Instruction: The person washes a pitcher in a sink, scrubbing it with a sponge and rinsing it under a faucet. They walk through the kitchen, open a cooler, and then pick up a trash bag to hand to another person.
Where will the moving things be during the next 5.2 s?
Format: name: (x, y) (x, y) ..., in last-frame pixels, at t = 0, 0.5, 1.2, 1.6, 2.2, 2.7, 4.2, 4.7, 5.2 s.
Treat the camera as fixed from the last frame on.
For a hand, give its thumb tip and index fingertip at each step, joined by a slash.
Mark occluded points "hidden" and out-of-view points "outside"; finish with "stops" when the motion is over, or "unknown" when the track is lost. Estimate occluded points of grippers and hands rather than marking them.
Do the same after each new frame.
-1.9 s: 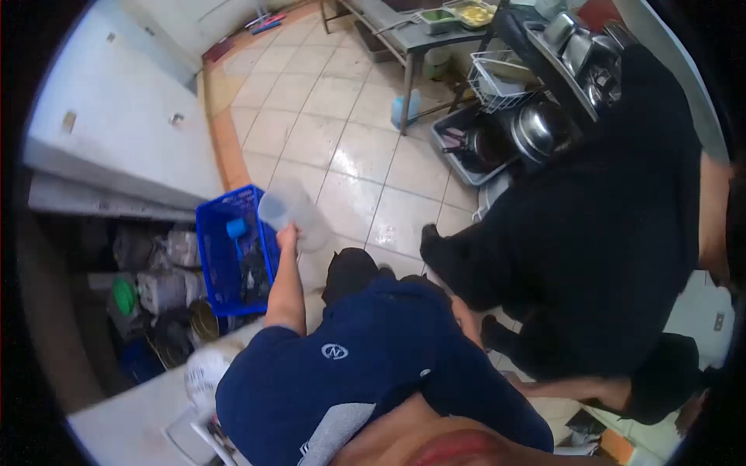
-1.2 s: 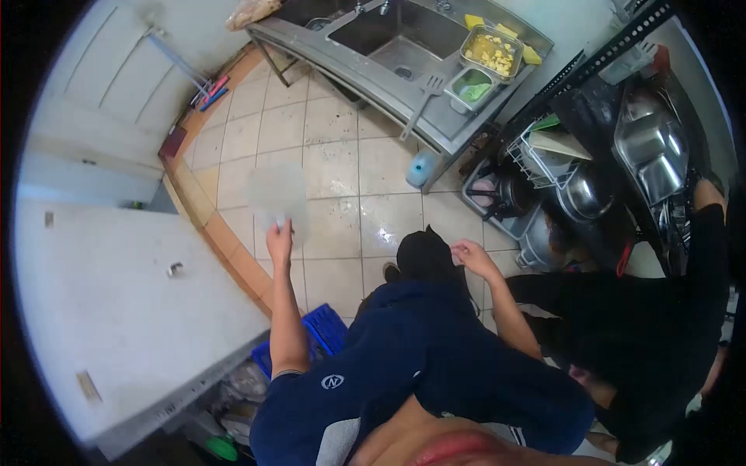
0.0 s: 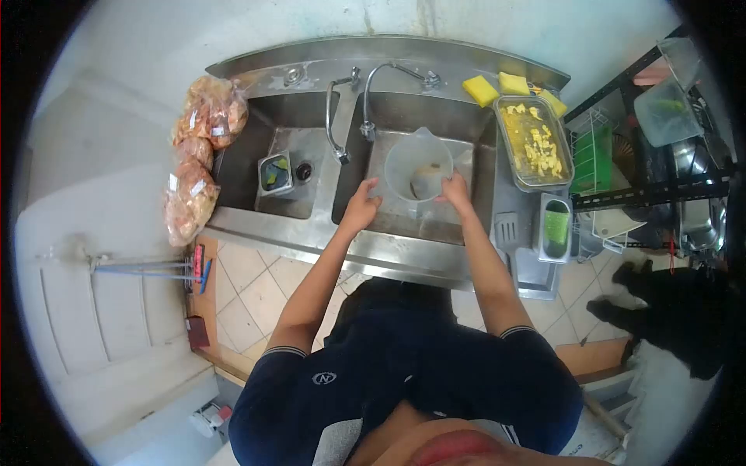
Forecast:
translucent plastic pitcher: (418, 168) (402, 177) (409, 178) (409, 178) (409, 178) (409, 178) (396, 175) (399, 167) (402, 172)
green sponge: (556, 227) (556, 227) (556, 227) (556, 227) (556, 227) (554, 221) (536, 199) (440, 184) (408, 162)
flexible chrome faucet spout: (374, 73) (373, 79) (392, 87) (390, 91) (395, 90) (391, 90) (384, 82) stops
left hand: (381, 198)/(374, 178) (380, 134)/(368, 122) (404, 147)/(396, 145) (402, 153)/(394, 146) (404, 163)/(401, 147) (402, 157)/(396, 139) (377, 182)/(371, 177) (381, 164)/(381, 143) (382, 163)/(387, 153)
right hand: (445, 179)/(447, 165) (434, 169)/(450, 164) (439, 90)/(441, 72) (454, 107)/(452, 95) (400, 166)/(394, 169) (542, 207)/(550, 204) (556, 205)/(564, 212) (460, 185)/(465, 181) (417, 163)/(416, 157)

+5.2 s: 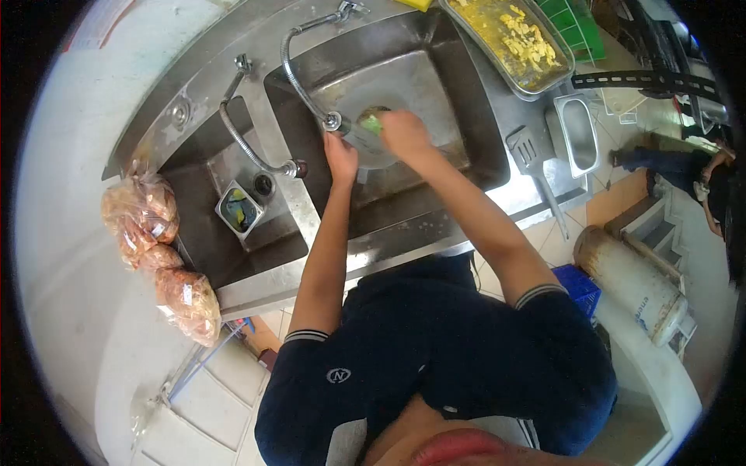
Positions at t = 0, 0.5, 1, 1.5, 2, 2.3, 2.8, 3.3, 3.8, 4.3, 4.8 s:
translucent plastic pitcher: (371, 135) (379, 122) (389, 129) (388, 131) (388, 126) stops
green sponge: (372, 122) (372, 123) (372, 124) (369, 130) (375, 126) (379, 123) (385, 119) (385, 132) (393, 128) (403, 124) (401, 123)
left hand: (343, 144)/(342, 128) (343, 139)/(335, 115) (351, 139)/(346, 124) (350, 140)/(347, 118) (352, 133)/(349, 113) (354, 133)/(354, 114) (352, 139)/(349, 115) (354, 133)/(352, 112) stops
right hand: (389, 127)/(382, 118) (362, 129)/(366, 125) (371, 117)/(375, 119) (367, 124)/(373, 121) (367, 137)/(372, 134) (372, 140)/(376, 135) (369, 121)/(372, 118) (388, 126)/(392, 126) (369, 126)/(378, 122) (381, 123)/(391, 117) (371, 128)/(373, 127)

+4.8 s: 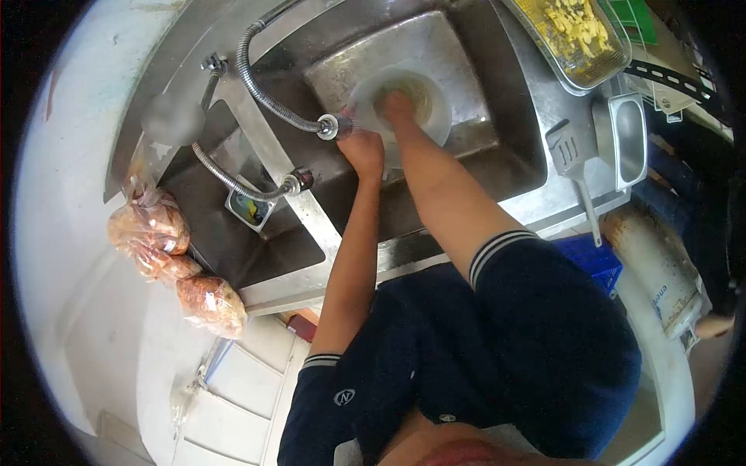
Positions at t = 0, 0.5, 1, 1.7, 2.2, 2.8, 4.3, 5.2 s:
green sponge: (418, 93) (415, 91) (406, 88) (414, 92) (408, 91) (385, 98) (390, 96) hidden
right hand: (384, 106)/(386, 103) (401, 91)/(410, 86) (404, 92)/(405, 86) (399, 101)/(412, 94) (403, 95)/(413, 87) (386, 104)/(394, 98) (397, 97)/(399, 96) (381, 94)/(383, 94)

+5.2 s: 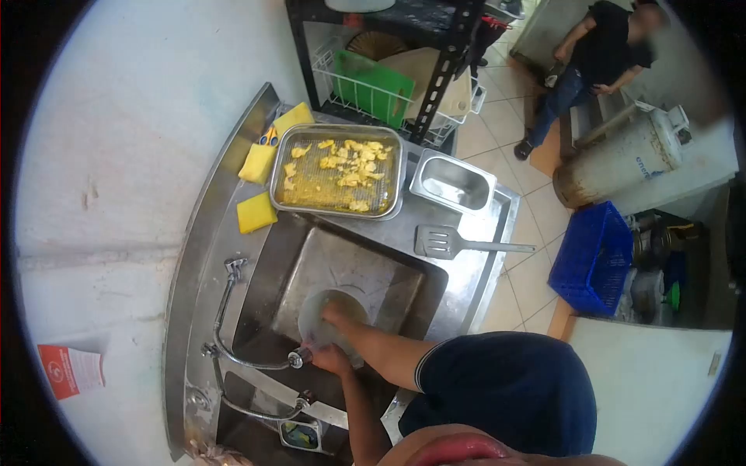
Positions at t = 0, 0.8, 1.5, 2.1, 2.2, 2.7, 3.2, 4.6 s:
right hand: (323, 312)/(325, 311) (328, 316)/(330, 316) (344, 324)/(349, 318) (340, 324)/(344, 318) (340, 313)/(341, 307) (339, 317)/(340, 307) (335, 318)/(338, 309) (332, 313)/(334, 308)

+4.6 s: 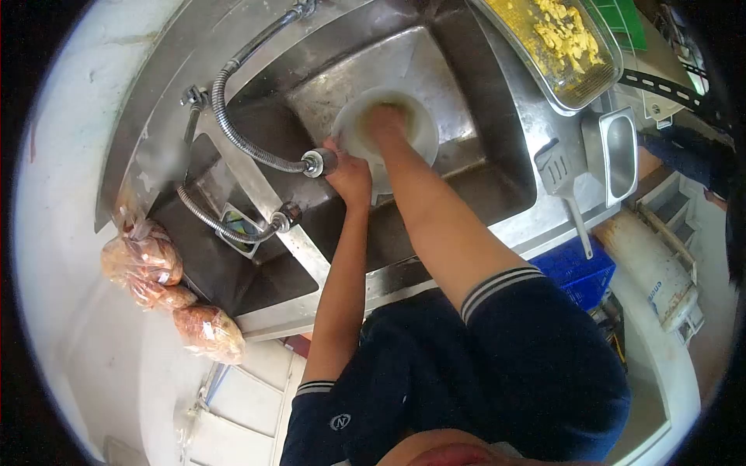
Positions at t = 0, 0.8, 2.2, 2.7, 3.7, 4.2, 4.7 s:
translucent plastic pitcher: (387, 133) (388, 132) (387, 132) (387, 132) (389, 138) (379, 171) (375, 177)
green sponge: hidden (388, 114) (386, 128) (387, 123) (389, 111) (386, 124) (360, 148)
left hand: (348, 154)/(339, 136) (348, 154)/(335, 135) (348, 152)/(338, 134) (348, 153)/(335, 135) (353, 155)/(343, 135) (345, 190)/(329, 167) (348, 184)/(326, 167)
right hand: (375, 124)/(379, 120) (360, 129)/(365, 123) (365, 142)/(369, 137) (374, 131)/(377, 123) (366, 137)/(370, 133) (378, 150)/(386, 142) (368, 166)/(366, 154)

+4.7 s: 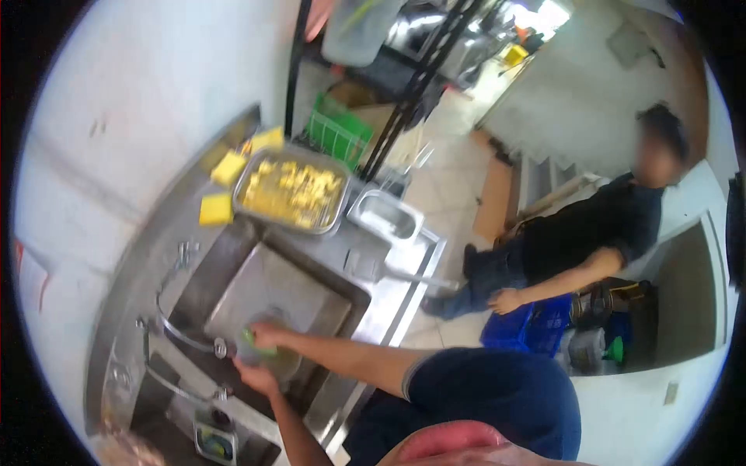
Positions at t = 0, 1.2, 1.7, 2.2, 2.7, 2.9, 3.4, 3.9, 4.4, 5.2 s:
translucent plastic pitcher: (268, 349) (271, 334) (273, 335) (257, 325) (241, 315) (249, 329) (258, 328) (263, 339) (248, 359) (260, 348)
green sponge: (256, 340) (260, 326) (254, 327) (336, 254) (349, 246) stops
left hand: (255, 361)/(235, 353) (245, 348)/(237, 335) (247, 349)/(239, 334) (236, 343)/(230, 338) (276, 331)/(282, 332) (251, 306)/(259, 309) (259, 283)/(264, 285) (243, 309)/(254, 320) (247, 377)/(263, 372) (269, 379)/(282, 384)
right hand: (258, 342)/(255, 338) (256, 318)/(257, 319) (253, 321)/(252, 320) (334, 264)/(327, 255) (318, 306)/(310, 301) (327, 301)/(321, 300) (337, 303)/(330, 302) (228, 274)/(221, 274) (216, 351)/(220, 359) (192, 252)/(198, 248)

